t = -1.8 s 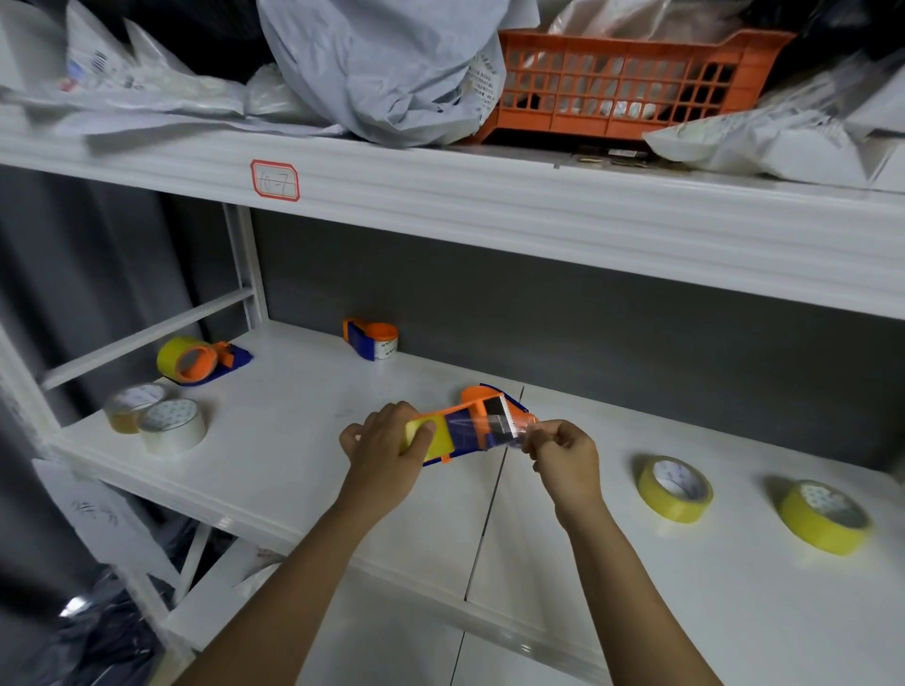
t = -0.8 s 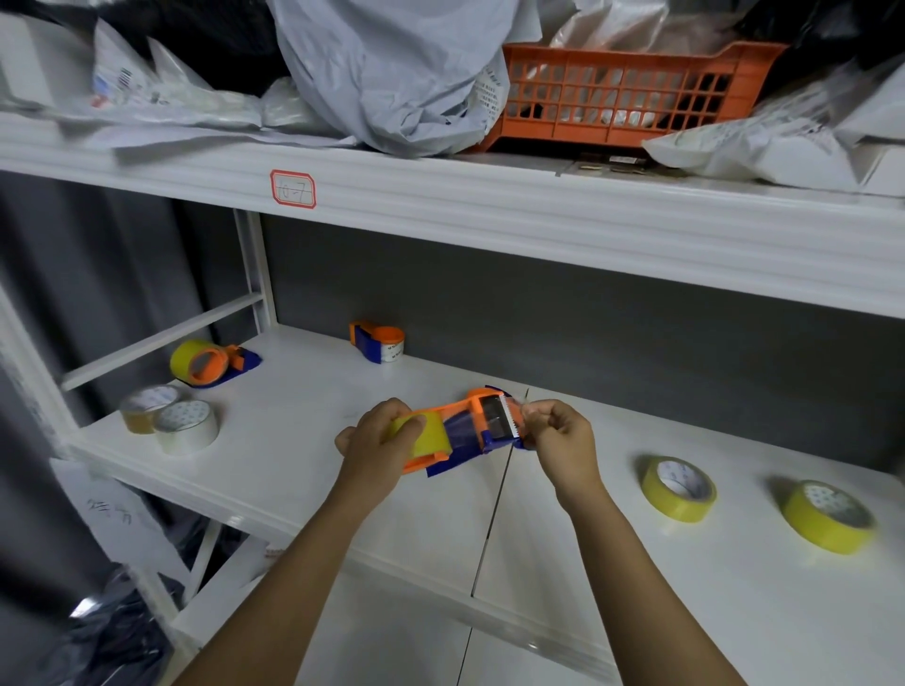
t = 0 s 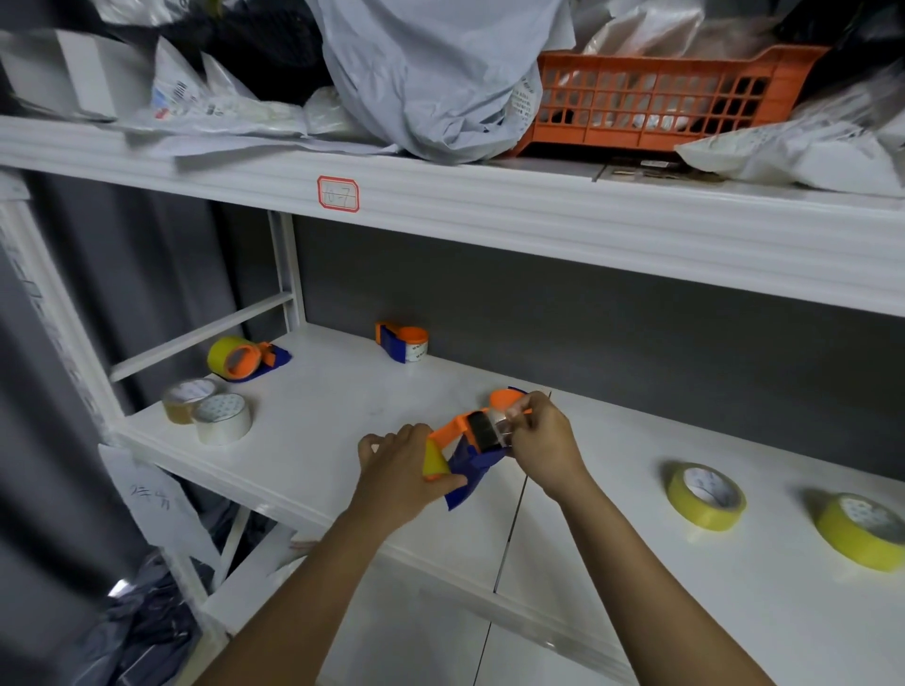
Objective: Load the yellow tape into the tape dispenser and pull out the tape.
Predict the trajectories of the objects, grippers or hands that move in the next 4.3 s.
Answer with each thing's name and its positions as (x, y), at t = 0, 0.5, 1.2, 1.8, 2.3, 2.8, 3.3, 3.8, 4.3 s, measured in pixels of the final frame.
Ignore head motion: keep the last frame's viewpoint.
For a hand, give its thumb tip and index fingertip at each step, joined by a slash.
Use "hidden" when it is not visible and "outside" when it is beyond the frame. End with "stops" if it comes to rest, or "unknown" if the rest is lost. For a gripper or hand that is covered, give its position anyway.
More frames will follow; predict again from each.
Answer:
orange and blue dispenser with yellow tape: (455, 447) (444, 452) (438, 441) (431, 437) (430, 431) (432, 431) (435, 426) (436, 423) (400, 422)
left hand: (467, 473)/(434, 444) (451, 471)/(424, 440) (447, 457)/(423, 423) (441, 453)/(417, 420) (443, 453)/(418, 417) (442, 448)/(414, 410) (443, 443)/(412, 407) (453, 447)/(422, 413) (406, 417)/(388, 404)
right hand: (516, 422)/(508, 414) (514, 408)/(502, 412) (508, 420)/(502, 422) (486, 406)/(474, 403) (480, 401)/(462, 393) (478, 386)/(483, 374) (489, 387)/(478, 388) (481, 398)/(465, 396) (452, 382)/(447, 380)

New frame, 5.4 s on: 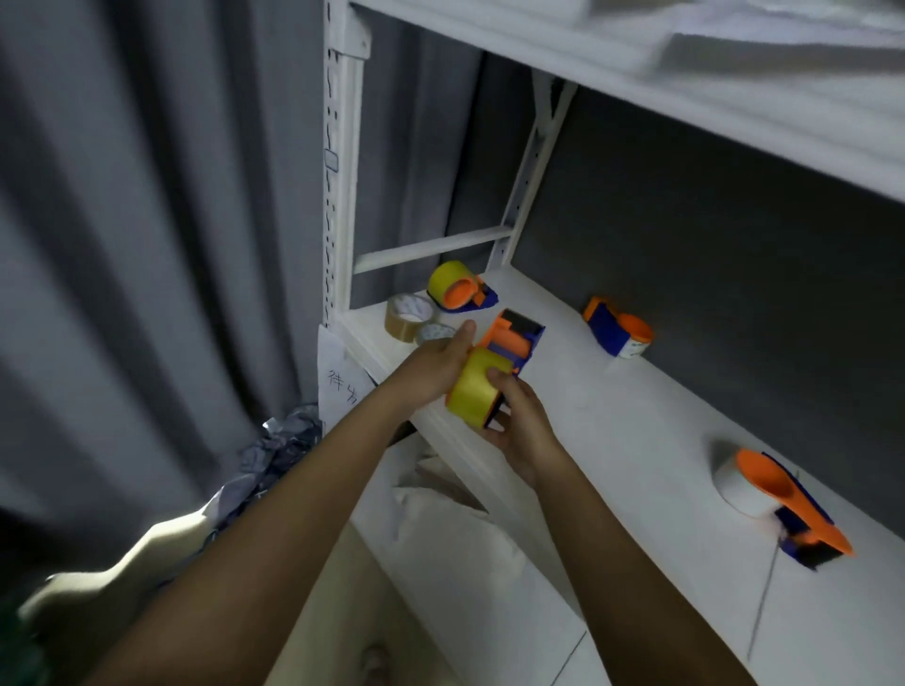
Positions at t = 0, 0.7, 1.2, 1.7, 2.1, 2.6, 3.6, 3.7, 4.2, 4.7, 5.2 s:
orange and blue dispenser with yellow tape: (491, 371) (479, 314) stops
orange and blue tape dispenser: (614, 328) (614, 328) (614, 328) (611, 325) (618, 329) (603, 338) outside outside outside outside outside
white printed tape core: (632, 345) (632, 345) (632, 345) (628, 348) (625, 351) (619, 356) outside outside outside outside outside
left hand: (473, 316)/(483, 355) (385, 271)/(392, 282) (430, 271)/(434, 277) (513, 280)/(521, 275) (531, 290)/(535, 279) (559, 345)/(564, 330) outside outside outside outside outside
right hand: (487, 370)/(485, 366) (472, 283)/(480, 313) (507, 294)/(516, 321) (586, 338)/(602, 325) (611, 348)/(630, 326) (609, 383)/(605, 368) outside outside outside outside outside

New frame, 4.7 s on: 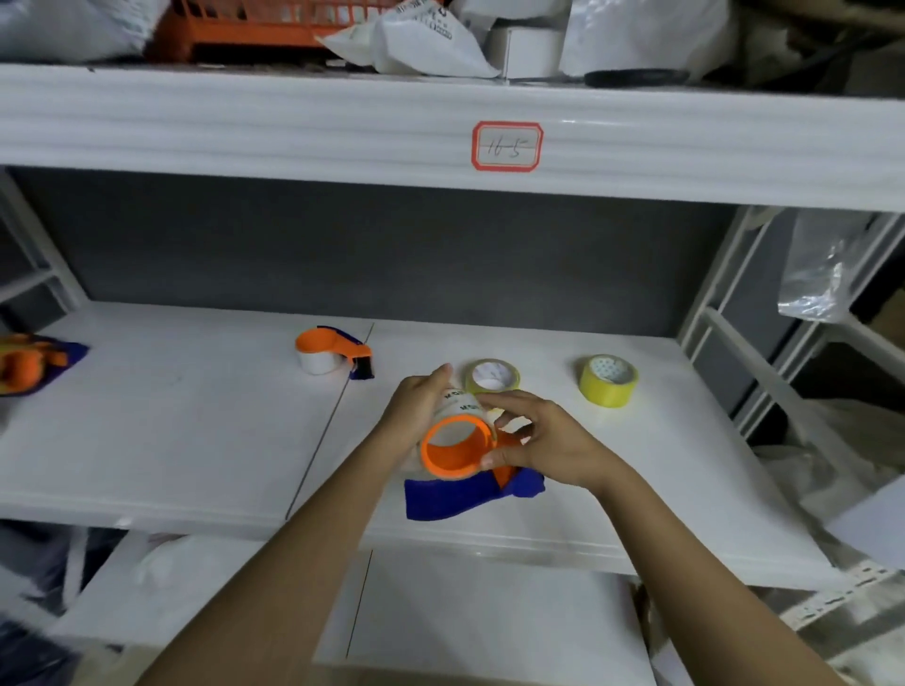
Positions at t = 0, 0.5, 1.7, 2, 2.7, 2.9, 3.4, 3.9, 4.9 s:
orange and blue tape dispenser: (471, 464) (545, 459) (538, 414) (536, 407) (517, 425) (489, 440) (444, 474) (437, 484) (447, 496)
white printed tape core: (457, 420) (518, 422) (573, 407) stops
wide yellow tape roll: (608, 380) (608, 380) (601, 379) (598, 375) (541, 400) (518, 416) (479, 463) (450, 451) (428, 485)
left hand: (449, 364)/(458, 402) (485, 368)/(511, 389) (522, 374)/(521, 378) (513, 375)/(527, 380) (505, 397)/(505, 390) (476, 414)/(476, 404) (432, 436)/(439, 426) (419, 432)/(433, 425) (422, 491)/(412, 445)
right hand: (476, 459)/(470, 398) (561, 449)/(559, 418) (600, 369)/(607, 364) (596, 383)/(606, 368) (567, 383)/(551, 378) (536, 405)/(528, 399) (480, 471)/(496, 426) (440, 499)/(459, 420) (446, 493)/(431, 453)

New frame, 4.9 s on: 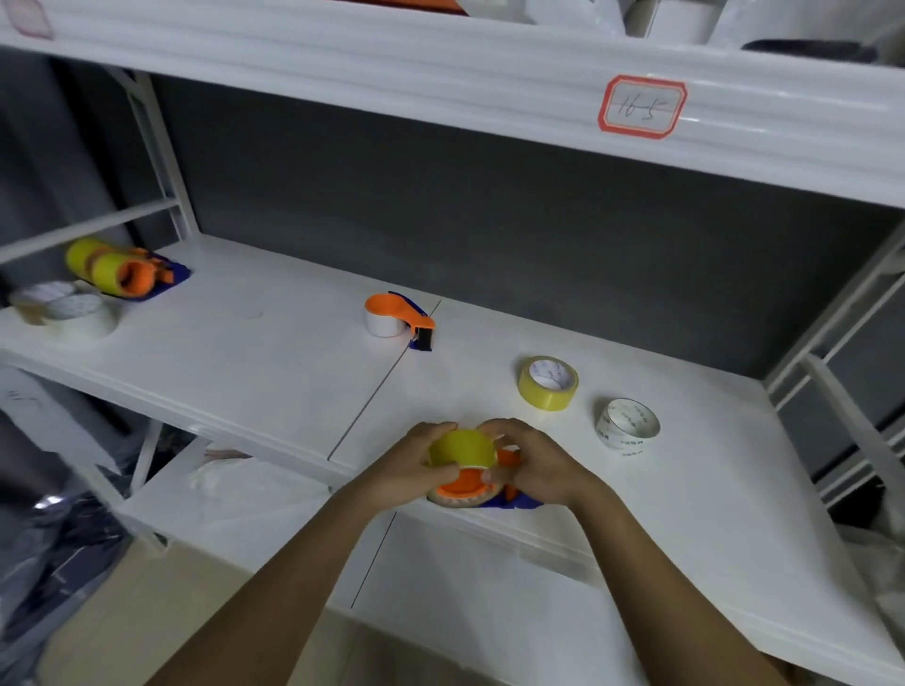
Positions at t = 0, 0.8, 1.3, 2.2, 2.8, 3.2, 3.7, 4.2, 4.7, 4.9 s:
orange and blue tape dispenser: (481, 478) (466, 476) (463, 468) (428, 473) (440, 483) (421, 485) (413, 485) (417, 481) (418, 468) (423, 470)
wide yellow tape roll: (464, 464) (452, 461) (453, 455) (440, 436) (448, 445) (430, 448) (423, 448) (426, 442) (427, 428) (433, 430)
left hand: (459, 465)/(457, 419) (443, 488)/(444, 437) (469, 471)/(454, 444) (427, 438)/(439, 412) (433, 437)/(440, 420) (421, 446)/(435, 423) (416, 444)/(430, 422) (407, 437)/(431, 417) (413, 410)/(424, 397) (418, 409)/(427, 395)
right hand: (481, 474)/(474, 432) (473, 462)/(462, 425) (438, 508)/(463, 413) (463, 415)/(444, 427) (445, 460)/(467, 410) (436, 440)/(447, 415) (452, 414)/(437, 414) (442, 416)/(437, 407) (426, 430)/(449, 385) (439, 421)/(455, 388)

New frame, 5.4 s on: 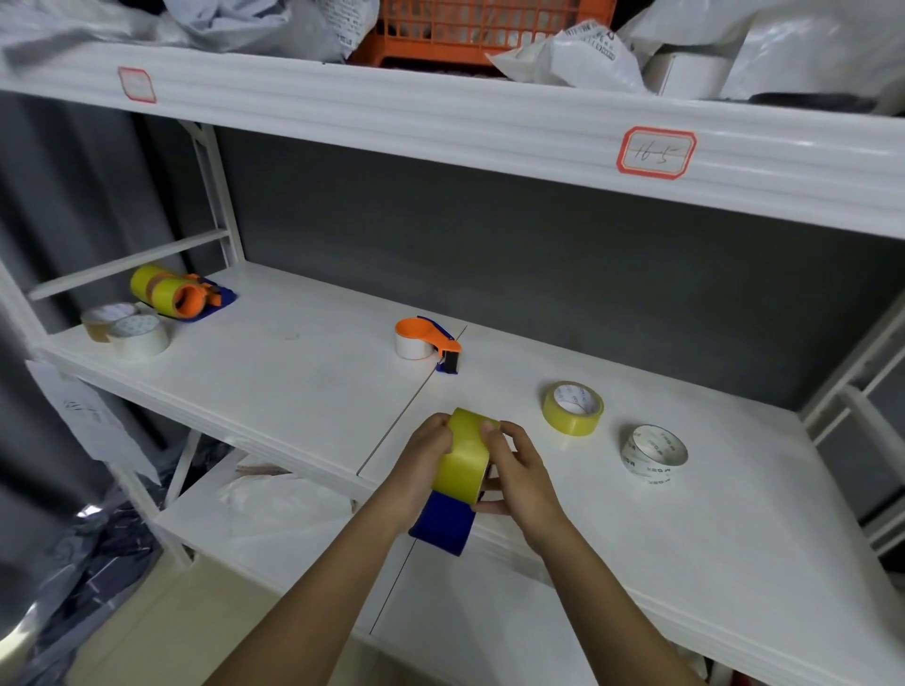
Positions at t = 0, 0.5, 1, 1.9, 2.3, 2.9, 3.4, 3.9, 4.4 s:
orange and blue tape dispenser: (452, 494) (453, 484) (467, 493) (498, 479) (497, 474) stops
wide yellow tape roll: (462, 454) (463, 445) (477, 455) (490, 455) (481, 465) (479, 464) (481, 466) (485, 465) (477, 464)
left hand: (451, 433)/(464, 422) (447, 413)/(461, 415) (461, 426)/(475, 422) (507, 476)/(479, 418) (496, 489)/(470, 425) stops
right hand: (483, 422)/(481, 421) (469, 446)/(489, 404) (482, 455)/(504, 414) (505, 461)/(506, 438) (486, 466)/(515, 469) (487, 463)/(515, 467) (494, 467)/(517, 469) (495, 459)/(495, 444) (493, 507)/(494, 487)

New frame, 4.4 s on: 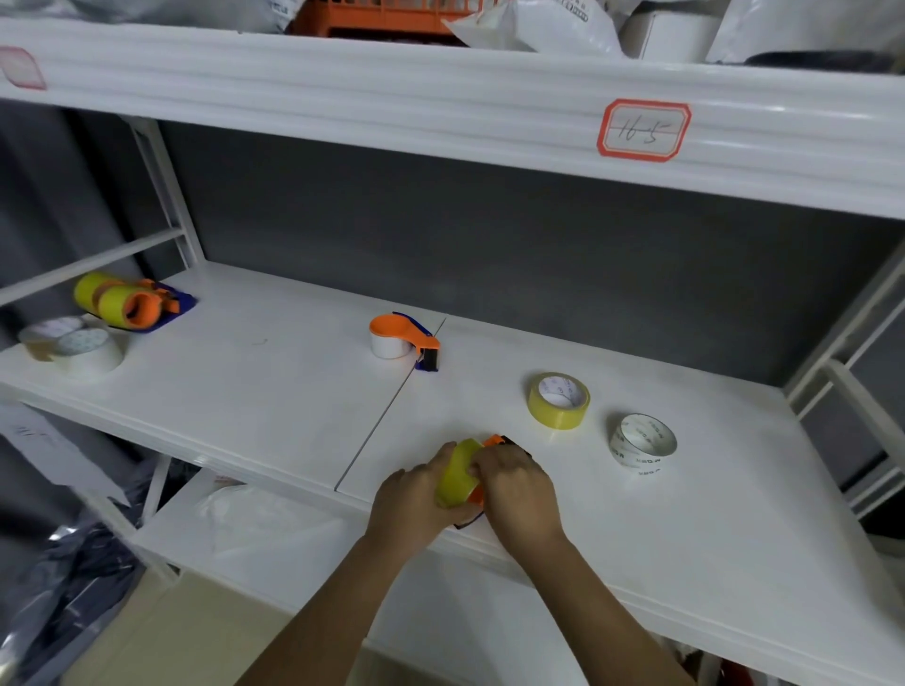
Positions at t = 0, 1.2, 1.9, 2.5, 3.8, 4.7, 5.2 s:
left hand: (485, 499)/(459, 428) (485, 500)/(457, 434) (477, 473)/(461, 447) (456, 452)/(459, 456) (450, 448)/(446, 453) (468, 424)/(467, 423) (467, 424)/(471, 432)
right hand: (480, 518)/(480, 497) (510, 442)/(492, 425) (505, 437)/(489, 449) (505, 441)/(487, 445) (497, 440)/(482, 442) (500, 435)/(477, 436) (505, 437)/(486, 428)

